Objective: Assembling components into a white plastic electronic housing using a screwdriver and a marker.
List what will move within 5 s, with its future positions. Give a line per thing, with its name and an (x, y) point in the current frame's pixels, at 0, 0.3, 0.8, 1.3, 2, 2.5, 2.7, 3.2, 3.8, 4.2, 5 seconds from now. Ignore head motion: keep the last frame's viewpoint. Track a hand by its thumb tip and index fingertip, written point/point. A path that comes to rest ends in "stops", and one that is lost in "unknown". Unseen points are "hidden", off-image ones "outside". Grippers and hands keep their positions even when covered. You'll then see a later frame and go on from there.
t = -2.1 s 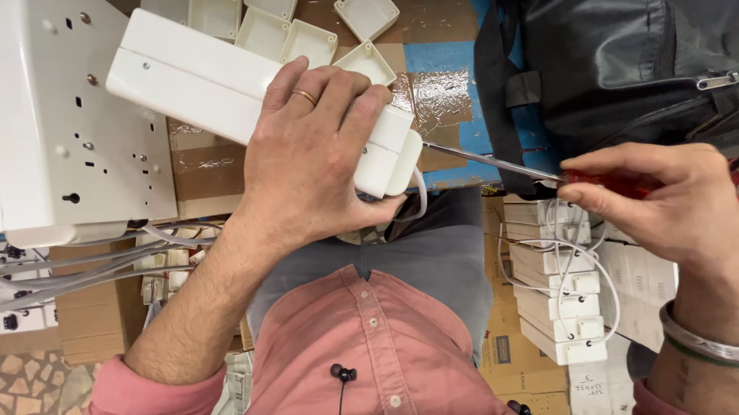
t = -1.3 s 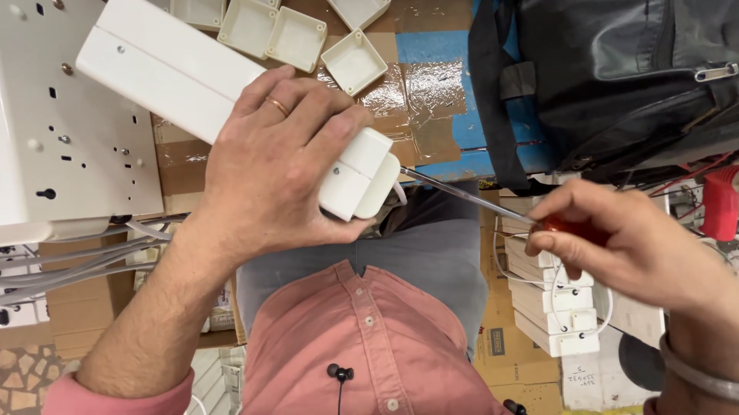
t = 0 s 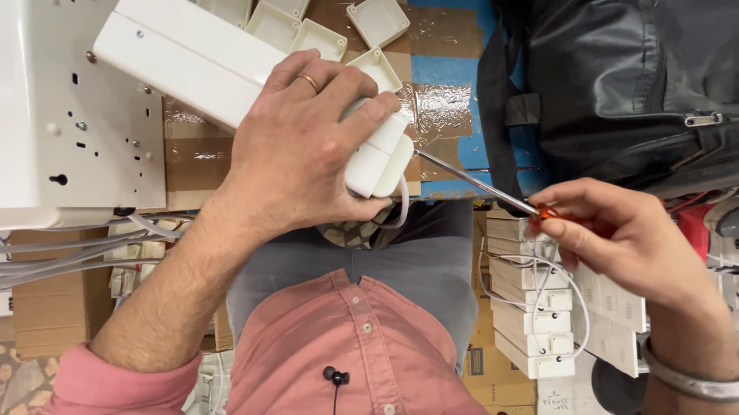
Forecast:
white electronic housing with cable: (254, 90) (255, 91) (254, 90) (253, 92) (255, 100) (269, 105) (269, 103) (258, 109) stops
red-handled screwdriver: (527, 207) (525, 206) (525, 204) (525, 203) (536, 217) (475, 254) (473, 252) (476, 247) (478, 247) (477, 253) (508, 272)
left hand: (377, 187)/(393, 97) (377, 189)/(393, 100) (377, 185)/(393, 100) (380, 189)/(394, 101) (376, 193)/(395, 100) (370, 194)/(401, 103) (373, 192)/(403, 103) (371, 195)/(394, 103) (373, 199)/(390, 110) (370, 196)/(390, 108) (353, 210)/(378, 98)
right hand: (551, 225)/(537, 203) (553, 200)/(528, 224) (554, 195)/(529, 224) (555, 191)/(525, 228) (573, 232)/(549, 222) (508, 273)/(491, 261) (504, 268)/(487, 258) (488, 270)/(499, 239) (492, 269)/(496, 240) (492, 269)/(500, 252) (544, 307)/(551, 272)

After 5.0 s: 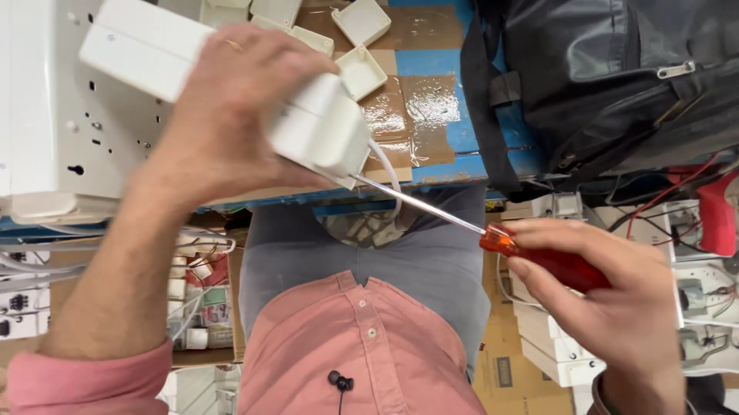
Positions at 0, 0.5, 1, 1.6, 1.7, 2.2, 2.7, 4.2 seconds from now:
white electronic housing with cable: (225, 90) (256, 87) (245, 91) (259, 94) (251, 90) (232, 87) (246, 93) (280, 110)
red-handled screwdriver: (478, 231) (500, 239) (497, 235) (496, 240) (499, 244) (498, 244) (464, 224) (466, 222)
left hand: (327, 183)/(331, 71) (273, 164)/(277, 18) (244, 172)/(255, 31) (256, 118)/(301, 82) (245, 110)/(298, 84) (204, 111)/(255, 72) (226, 117)/(275, 77) (344, 166)/(355, 92)
right hand: (516, 261)/(518, 226) (540, 279)/(550, 243) (534, 277)/(547, 240) (534, 269)/(539, 242) (538, 270)/(541, 243) (538, 279)/(551, 248) (499, 272)/(504, 229) (480, 237)/(486, 212)

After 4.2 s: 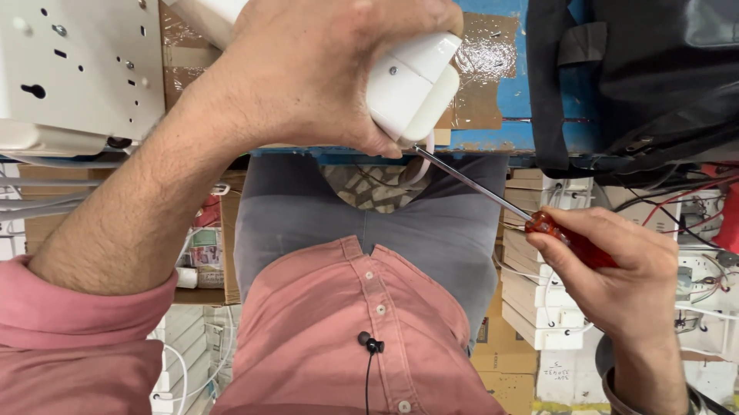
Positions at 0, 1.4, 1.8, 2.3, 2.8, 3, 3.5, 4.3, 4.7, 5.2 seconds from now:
white electronic housing with cable: (318, 40) (314, 51) (314, 51) (329, 59) (312, 64) stops
red-handled screwdriver: (520, 213) (504, 216) (509, 218) (511, 214) (514, 218) (505, 215) (508, 215) (497, 211) stops
left hand: (401, 130)/(444, 31) (438, 161)/(460, 181) (421, 102)/(380, 89) (423, 41)/(387, 47) (392, 138)/(400, 116) (450, 212)/(448, 208) (443, 173)/(456, 191) (434, 168)/(454, 175) (435, 169)/(456, 174) (422, 165)/(445, 167)
right hand: (533, 233)/(548, 206) (539, 258)/(538, 218) (553, 240)/(529, 239) (532, 246)/(543, 212) (532, 237)/(548, 218) (525, 236)/(539, 215) (581, 233)/(542, 253) (532, 252)/(550, 225) (568, 243)/(554, 230) (535, 252)/(570, 229)

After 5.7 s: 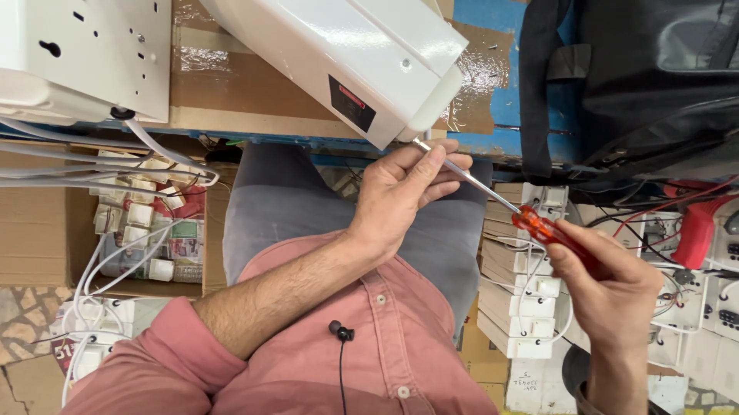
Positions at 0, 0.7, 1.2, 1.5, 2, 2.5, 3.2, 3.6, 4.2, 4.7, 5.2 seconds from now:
red-handled screwdriver: (510, 206) (506, 206) (506, 213) (508, 207) (511, 206) (508, 210) (510, 210) (511, 210) (501, 215) (508, 227) (514, 231)
left hand: (432, 154)/(455, 148) (434, 155)/(458, 152) (432, 156)/(456, 147) (437, 153)/(456, 166) (435, 156)/(458, 153) (438, 161)/(460, 157) (434, 155)/(463, 150) (432, 156)/(460, 149) (423, 154)/(458, 140) (444, 176)/(472, 161) (426, 157)/(456, 146)
right hand: (553, 246)/(565, 220) (541, 249)/(563, 228) (555, 250)/(552, 228) (537, 248)/(562, 237) (569, 252)/(572, 234) (589, 254)/(563, 241) (568, 253)/(560, 232) (571, 253)/(565, 225) (571, 253)/(542, 243) (552, 267)/(554, 243) (558, 271)/(556, 250)

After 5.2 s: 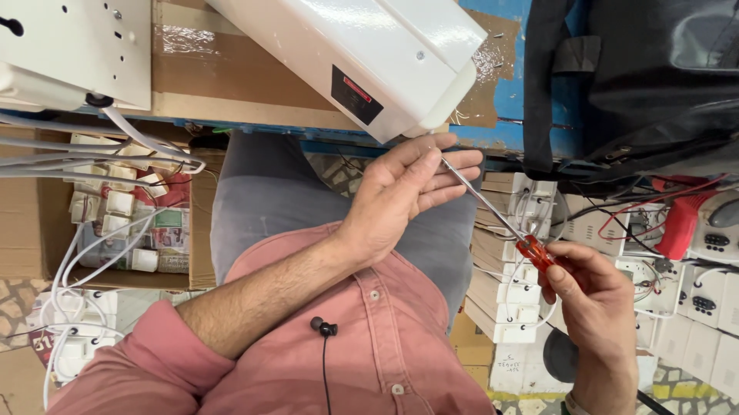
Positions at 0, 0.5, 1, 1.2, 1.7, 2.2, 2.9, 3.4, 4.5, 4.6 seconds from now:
red-handled screwdriver: (510, 227) (524, 248) (604, 259) (590, 252) (590, 251) (558, 217) (530, 59) (546, 70) (494, 205) (491, 199)
small silver screw: hidden (462, 166) (481, 187) (481, 196) (479, 196) hidden hidden hidden (279, 82) (279, 82)
left hand: (427, 150)/(458, 139) (444, 161)/(485, 162) (465, 179)/(494, 185) (462, 191)/(485, 208) (457, 188)/(479, 213) (481, 232)/(489, 243) (438, 224)/(443, 225) (312, 143)/(312, 131) (414, 216)/(422, 200) (431, 223)/(440, 208)
right hand: (553, 268)/(552, 247) (568, 285)/(557, 264) (608, 306)/(569, 275) (602, 303)/(560, 275) (601, 303)/(559, 273) (569, 290)/(537, 238) (514, 86)/(521, 74) (513, 101)/(519, 98) (456, 225)/(451, 220) (449, 224)/(443, 221)

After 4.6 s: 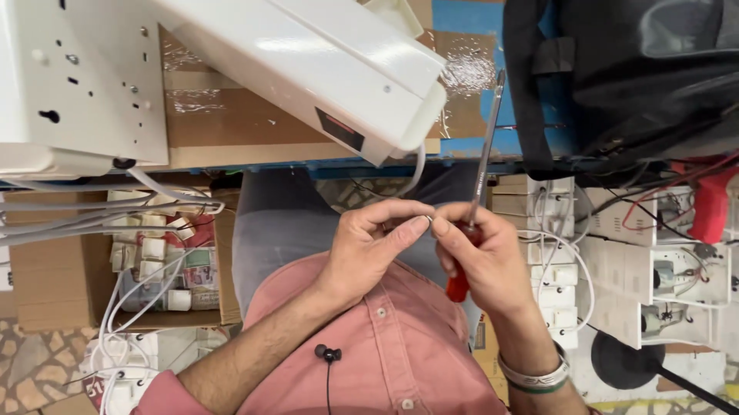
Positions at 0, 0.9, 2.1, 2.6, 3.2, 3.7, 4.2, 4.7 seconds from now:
red-handled screwdriver: (476, 198) (446, 270) (494, 229) (492, 219) (484, 217) (489, 221) (499, 213) (487, 215)
small silver screw: (430, 218) (395, 176) (396, 155) stops
left hand: (420, 228)/(428, 213) (385, 180)/(395, 178) (390, 165)/(406, 161) (399, 171)/(416, 159) (393, 169)/(412, 158) (408, 175)/(428, 165) (413, 169)/(428, 168) (419, 175)/(429, 175)
right hand: (440, 227)/(434, 225) (460, 312)/(453, 286) (518, 261)/(520, 228) (520, 241)/(511, 220) (510, 267)/(521, 233) (536, 244)/(516, 238) (542, 248)/(546, 227) (521, 260)/(530, 234)

